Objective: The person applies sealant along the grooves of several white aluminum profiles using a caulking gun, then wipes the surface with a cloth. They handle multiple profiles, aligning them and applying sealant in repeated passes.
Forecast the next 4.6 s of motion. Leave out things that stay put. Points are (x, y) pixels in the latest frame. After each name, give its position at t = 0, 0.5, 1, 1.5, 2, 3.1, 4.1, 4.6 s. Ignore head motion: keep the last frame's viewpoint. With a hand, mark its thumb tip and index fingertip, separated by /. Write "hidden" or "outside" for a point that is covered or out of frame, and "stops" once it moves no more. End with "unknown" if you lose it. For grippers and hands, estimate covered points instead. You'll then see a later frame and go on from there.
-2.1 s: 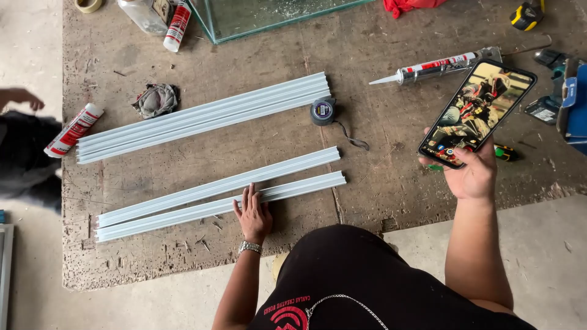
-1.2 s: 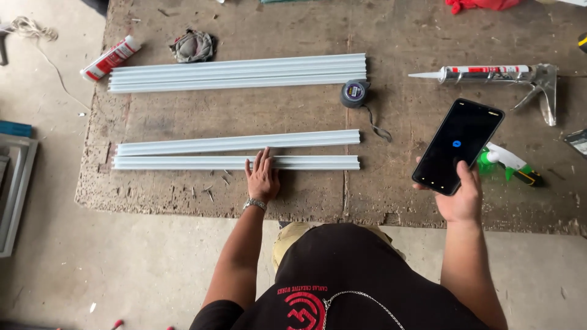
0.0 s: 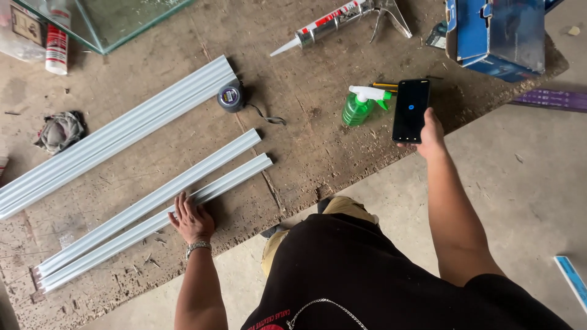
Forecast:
caulking gun with red and white cartridge: (344, 17) (344, 17) (344, 17) (344, 17) (344, 17) (270, 28) (97, 227) (202, 174)
white aluminum profile: (160, 225) (160, 225) (163, 227) (151, 229) (148, 224) (116, 252) (116, 252) (142, 245)
white aluminum profile: (156, 219) (156, 219) (161, 221) (153, 222) (148, 218) (122, 225) (126, 228) (126, 228)
left hand: (200, 204)/(193, 198) (203, 206)/(192, 197) (211, 210)/(198, 192) (207, 213)/(194, 195) (218, 200)/(216, 194) (192, 213)/(184, 194) (20, 233)/(57, 208) (110, 246)/(103, 273)
right hand: (430, 105)/(414, 110) (399, 130)/(395, 144) (284, 166)/(285, 159) (266, 174)/(265, 160) (261, 174)/(261, 160) (247, 49)/(243, 49) (178, 247)/(164, 219) (259, 201)/(244, 187)

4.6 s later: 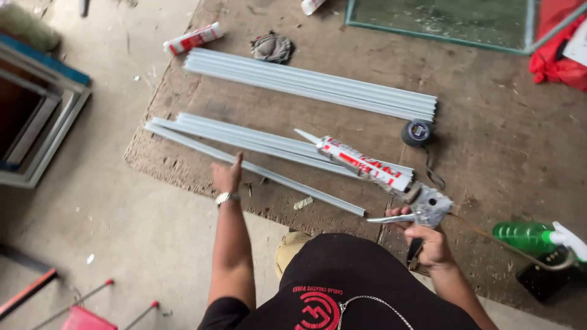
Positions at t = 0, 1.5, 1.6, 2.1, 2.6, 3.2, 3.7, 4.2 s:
caulking gun with red and white cartridge: (381, 174) outside (550, 99) (428, 156) (378, 149) (408, 154) (349, 137) (172, 110)
white aluminum profile: (255, 170) (235, 96) (234, 111) (289, 183) (293, 175) (293, 175) (295, 175) (300, 171)
left hand: (242, 152)/(214, 163) (186, 61)/(233, 61) (188, 91)/(220, 78) (260, 173)/(237, 173) (270, 175)/(253, 168) (256, 173)/(244, 161) (299, 189)/(303, 174) (301, 182)/(310, 167)
right hand: (405, 234)/(402, 213) outside outside (480, 236)/(464, 210) (428, 209)/(413, 191) (446, 218)/(433, 197) (388, 195)/(376, 174) (205, 119)/(212, 119)

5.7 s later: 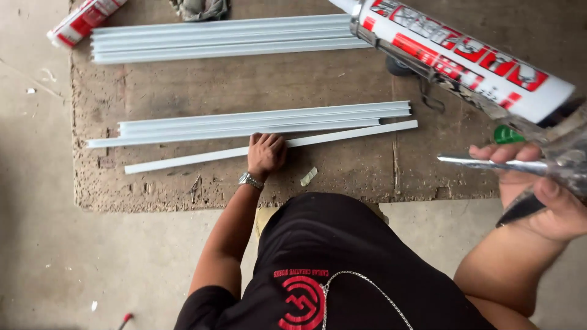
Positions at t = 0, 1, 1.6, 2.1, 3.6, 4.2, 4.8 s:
caulking gun with red and white cartridge: (477, 69) (413, 24) (250, 68) (130, 121) (55, 158) stops
white aluminum profile: (272, 146) (260, 151) (290, 143) (273, 149) stops
left hand: (286, 147)/(284, 138) (254, 159)/(253, 146) (303, 148)/(307, 144) (278, 152)/(283, 132) (252, 146)/(208, 147) stops
right hand: (543, 184)/(520, 157) (480, 118)/(469, 118) (335, 97)/(301, 61) (171, 98)/(166, 104) (107, 157)/(97, 147) (110, 162)/(101, 156) (119, 159)/(106, 154)

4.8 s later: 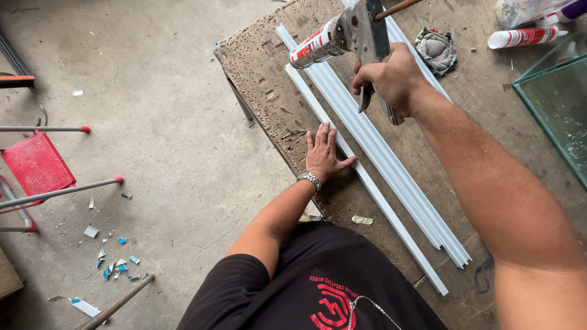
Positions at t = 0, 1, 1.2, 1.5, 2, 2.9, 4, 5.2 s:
caulking gun with red and white cartridge: (335, 39) (347, 47) (381, 103) (350, 114) (255, 153) (331, 223) (363, 230) (370, 234)
thin metal nail: hidden hidden hidden hidden hidden (401, 207) hidden (459, 259)
left hand: (356, 159)/(334, 124) (356, 159)/(335, 124) (332, 127)/(326, 115) (327, 58)/(347, 71) (283, 163)/(265, 131) (347, 246)/(351, 208) (368, 251)/(383, 219) (374, 256)/(390, 224)
right hand: (356, 83)/(357, 73) (373, 88)/(365, 80) (407, 157)/(395, 132) (362, 211)/(369, 191) (324, 153)/(320, 150) (410, 194)/(406, 192) (447, 245)/(435, 247) (463, 256)/(467, 258)

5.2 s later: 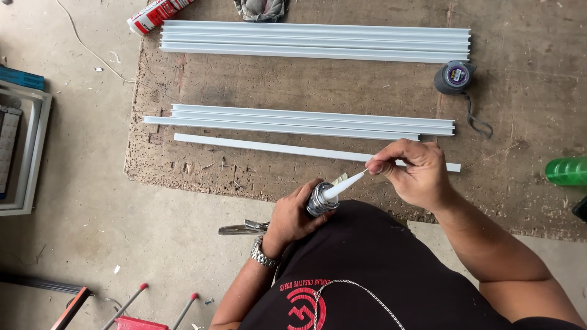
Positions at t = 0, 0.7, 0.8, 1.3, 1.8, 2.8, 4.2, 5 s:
caulking gun with red and white cartridge: (314, 203) (315, 204) (315, 204) (313, 203) (310, 196) (320, 189) (158, 110) (112, 126)
thin metal nail: (367, 171) (367, 170) (367, 170) (364, 171) (377, 149) hidden hidden hidden
left hand: (332, 216)/(323, 180) (333, 217)/(323, 180) (332, 217)/(324, 180) (331, 215)/(322, 179) (325, 212)/(315, 175) (346, 202)/(342, 162) (193, 140)/(214, 134) (261, 154)/(256, 151)
right hand: (368, 165)/(372, 164) (371, 163)/(375, 161) (368, 164)/(373, 163) (362, 166)/(363, 167) (388, 140)/(388, 140) outside/(395, 329) (218, 113)/(213, 117) (152, 132)/(151, 127)

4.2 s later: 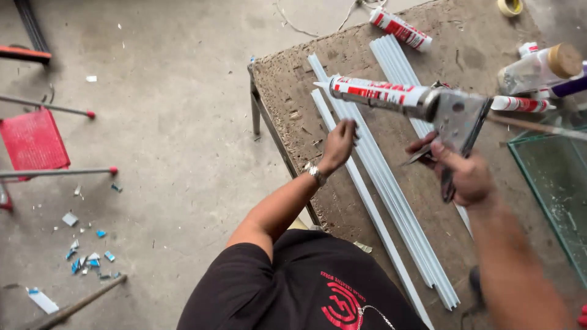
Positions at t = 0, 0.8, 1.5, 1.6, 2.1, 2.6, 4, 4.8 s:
caulking gun with red and white cartridge: (404, 98) (383, 73) (375, 71) (373, 71) (373, 75) (378, 82) (404, 117) (421, 149)
left hand: (356, 124)/(358, 134) (342, 174)/(343, 169) (342, 175)/(343, 170) (342, 175)/(343, 169) (343, 174)/(343, 169) stops
right hand: (434, 148)/(423, 144) (396, 107)/(396, 103) (386, 110)/(387, 103) (387, 112)/(387, 105) (389, 116)/(386, 112) (397, 127)/(393, 120) (410, 168)/(414, 166) (429, 200)/(430, 194)

